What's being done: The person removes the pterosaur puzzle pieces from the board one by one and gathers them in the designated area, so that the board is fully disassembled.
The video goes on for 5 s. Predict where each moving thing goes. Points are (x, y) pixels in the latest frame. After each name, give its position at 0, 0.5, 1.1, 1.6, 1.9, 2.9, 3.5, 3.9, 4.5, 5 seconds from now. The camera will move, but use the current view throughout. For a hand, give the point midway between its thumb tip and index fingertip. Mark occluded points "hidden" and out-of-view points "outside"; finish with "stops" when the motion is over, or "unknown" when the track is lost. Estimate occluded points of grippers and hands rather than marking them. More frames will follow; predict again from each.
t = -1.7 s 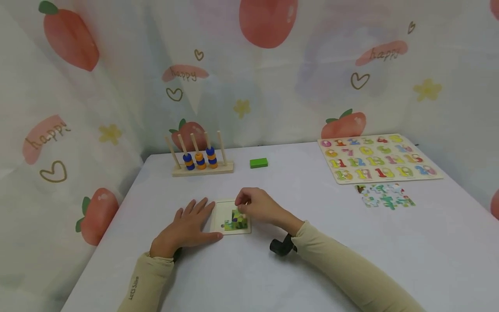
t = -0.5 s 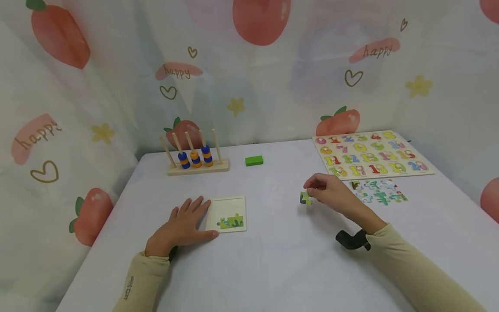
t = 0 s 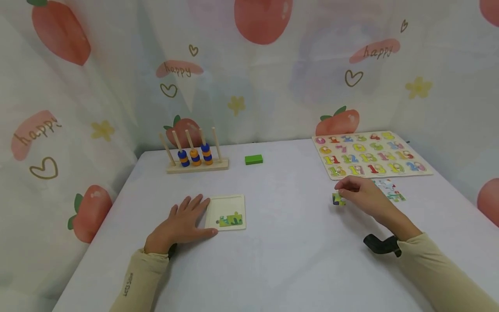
green and purple jigsaw corner piece: (338, 199) (364, 201) (372, 210) stops
right hand: (344, 189) (367, 194) (375, 203) (366, 191) (344, 188) (273, 199) (244, 209) (241, 212) (238, 218) (238, 215)

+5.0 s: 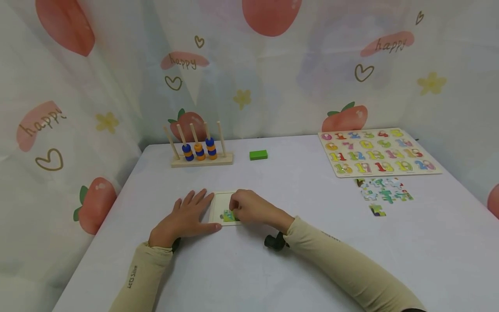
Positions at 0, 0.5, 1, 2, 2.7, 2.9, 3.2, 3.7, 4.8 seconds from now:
green jigsaw edge piece with tabs: (228, 216) (229, 216) (228, 215) (256, 205) (284, 199) (292, 197) (309, 194) (333, 193) (395, 206)
right hand: (243, 211) (243, 211) (241, 210) (269, 200) (295, 193) (304, 191) (319, 188) (344, 187) (406, 196)

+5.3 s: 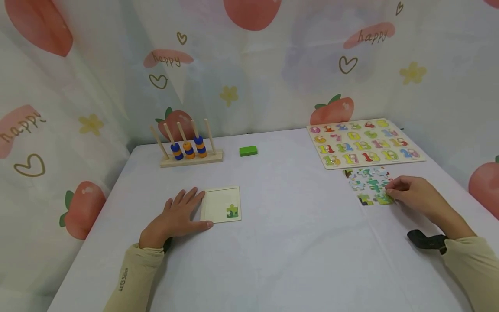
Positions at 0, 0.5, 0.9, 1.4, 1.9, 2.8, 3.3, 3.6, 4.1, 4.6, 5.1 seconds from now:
green jigsaw corner piece with plant pattern: (232, 211) (232, 211) (232, 211) (232, 211) (232, 211) (232, 211) (232, 211) (232, 211) (240, 207) (259, 200) (274, 196)
right hand: (397, 190) (377, 177) (343, 176) (306, 180) (275, 185) (242, 201) (241, 209) (241, 205) (250, 197) (267, 191) (282, 189)

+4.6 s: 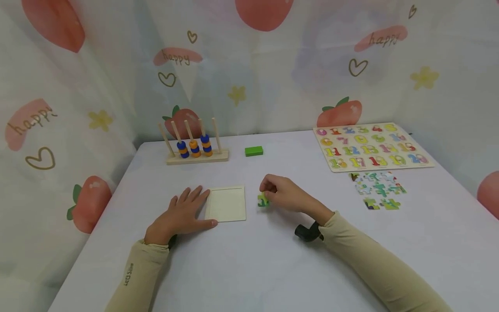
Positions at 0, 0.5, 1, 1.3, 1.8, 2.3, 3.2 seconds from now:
green jigsaw corner piece with plant pattern: (264, 200) (279, 197) (302, 193) (315, 192) (337, 193) (357, 191) (410, 199)
right hand: (273, 192) (288, 190) (311, 187) (323, 186) (343, 186) (363, 182) (414, 190)

